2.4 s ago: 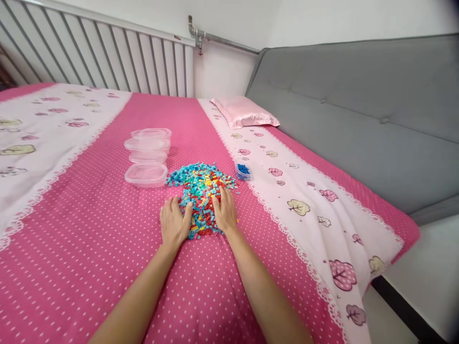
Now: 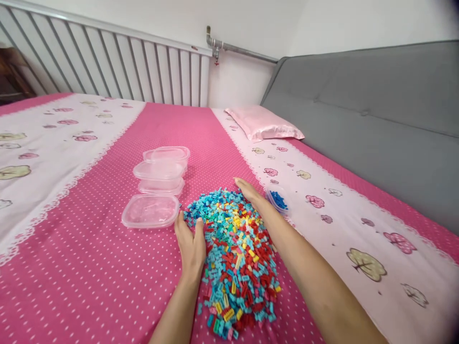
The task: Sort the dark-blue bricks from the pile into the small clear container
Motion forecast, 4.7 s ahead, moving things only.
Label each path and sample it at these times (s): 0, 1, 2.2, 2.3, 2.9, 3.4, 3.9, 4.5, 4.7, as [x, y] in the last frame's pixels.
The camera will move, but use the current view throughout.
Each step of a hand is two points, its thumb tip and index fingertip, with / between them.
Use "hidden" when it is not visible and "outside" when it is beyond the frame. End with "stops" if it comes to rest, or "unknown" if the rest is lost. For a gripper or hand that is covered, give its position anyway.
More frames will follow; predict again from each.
pile of mixed-colour toy bricks: [233, 250] [236, 260] [241, 258] stops
left hand: [198, 218]/[182, 209] [213, 215]/[220, 204] [203, 216]/[210, 216] stops
right hand: [235, 180]/[231, 177] [224, 201]/[216, 206] [252, 227]/[244, 221] [250, 228]/[243, 223] [247, 229]/[239, 227] [283, 199]/[284, 194] [274, 202]/[270, 203] [258, 218]/[253, 214] [260, 215]/[256, 211]

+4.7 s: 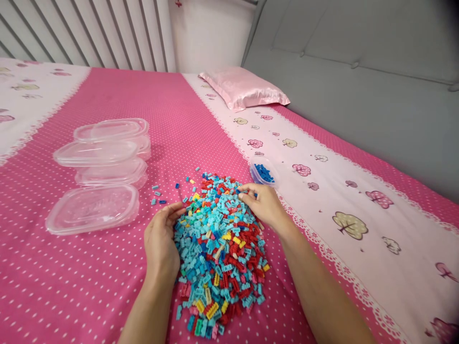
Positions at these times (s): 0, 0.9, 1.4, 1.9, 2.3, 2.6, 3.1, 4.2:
handful of dark-blue bricks: hidden [253, 212] [246, 223] [254, 207] [243, 198] [241, 200] [240, 222] [236, 203]
right hand: [240, 195]/[236, 191] [236, 222]/[237, 224] [247, 229]/[240, 223] [236, 219]/[237, 217] [246, 185]/[247, 184] [250, 185]/[244, 178] [215, 236]/[210, 233] [238, 195]/[236, 189]

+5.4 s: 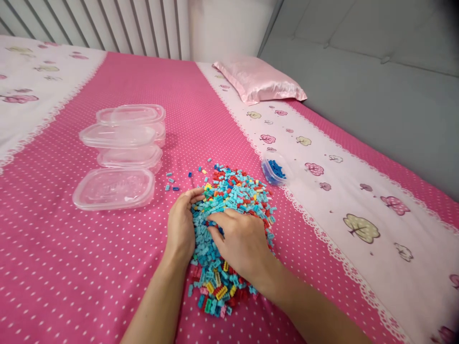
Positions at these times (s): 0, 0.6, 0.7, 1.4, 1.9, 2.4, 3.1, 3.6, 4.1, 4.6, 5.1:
handful of dark-blue bricks: [216, 226] [230, 215] [232, 212] [253, 195] hidden hidden [259, 203] [264, 199] [260, 201] [256, 202] [252, 204]
left hand: [190, 195]/[203, 190] [197, 193]/[209, 189] [198, 193]/[210, 189] [203, 193]/[216, 189] stops
right hand: [212, 226]/[208, 220] [221, 221]/[220, 216] [222, 219]/[221, 214] [264, 186]/[256, 183] [227, 235]/[219, 233] [233, 229]/[225, 225] [239, 211]/[239, 206] [269, 189]/[256, 187] [240, 249]/[234, 242] [227, 249]/[223, 242] [258, 188]/[251, 185]

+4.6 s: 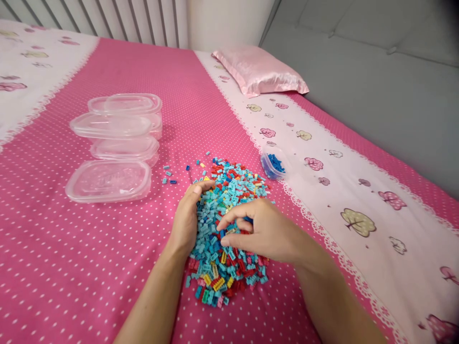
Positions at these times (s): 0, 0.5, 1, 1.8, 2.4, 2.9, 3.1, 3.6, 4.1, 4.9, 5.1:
handful of dark-blue bricks: [254, 195] [250, 197] [239, 215] [224, 241] [259, 206] [245, 211] [247, 209] [253, 203] [259, 197] [305, 162] [277, 160]
right hand: [223, 242]/[220, 235] [256, 180]/[249, 177] [213, 248]/[211, 245] [226, 236]/[218, 242] [245, 192]/[237, 191] [217, 219]/[214, 219] [213, 239]/[211, 240] [219, 236]/[218, 239] [253, 202]/[248, 198] [329, 152]/[322, 144] [340, 132]/[304, 130]

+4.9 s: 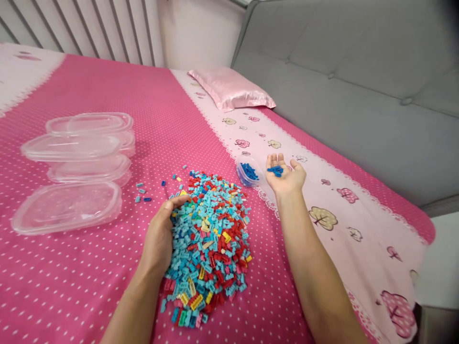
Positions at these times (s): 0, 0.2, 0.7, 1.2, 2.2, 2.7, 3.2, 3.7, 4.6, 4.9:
handful of dark-blue bricks: [275, 171] [251, 170] stops
right hand: [290, 161]/[284, 155] [295, 145]/[268, 144] [319, 214]/[310, 208] [335, 268]/[335, 247] [339, 274]/[339, 253] [337, 271]/[337, 252] [337, 271]/[337, 252] [338, 273]/[340, 253] [339, 277]/[336, 253] [335, 272]/[333, 250]

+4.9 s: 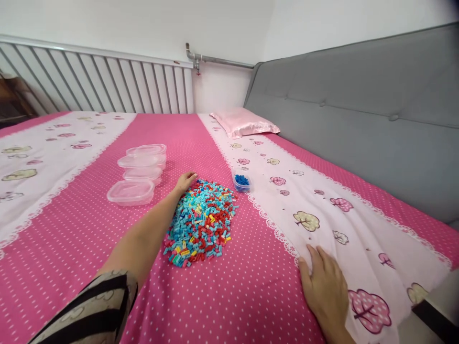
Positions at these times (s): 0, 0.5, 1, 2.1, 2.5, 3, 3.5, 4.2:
left hand: [197, 175]/[196, 176] [202, 176]/[203, 178] [215, 188]/[214, 191] [217, 234]/[216, 218] [178, 223]/[166, 205] [160, 220]/[172, 215] [148, 221]/[154, 216] [168, 230]/[175, 223]
right hand: [303, 260]/[309, 246] [304, 260]/[310, 246] [305, 260]/[311, 246] [308, 268]/[313, 252] [308, 268]/[313, 252] [307, 265]/[313, 252] [245, 223]/[250, 212] [245, 231]/[245, 221]

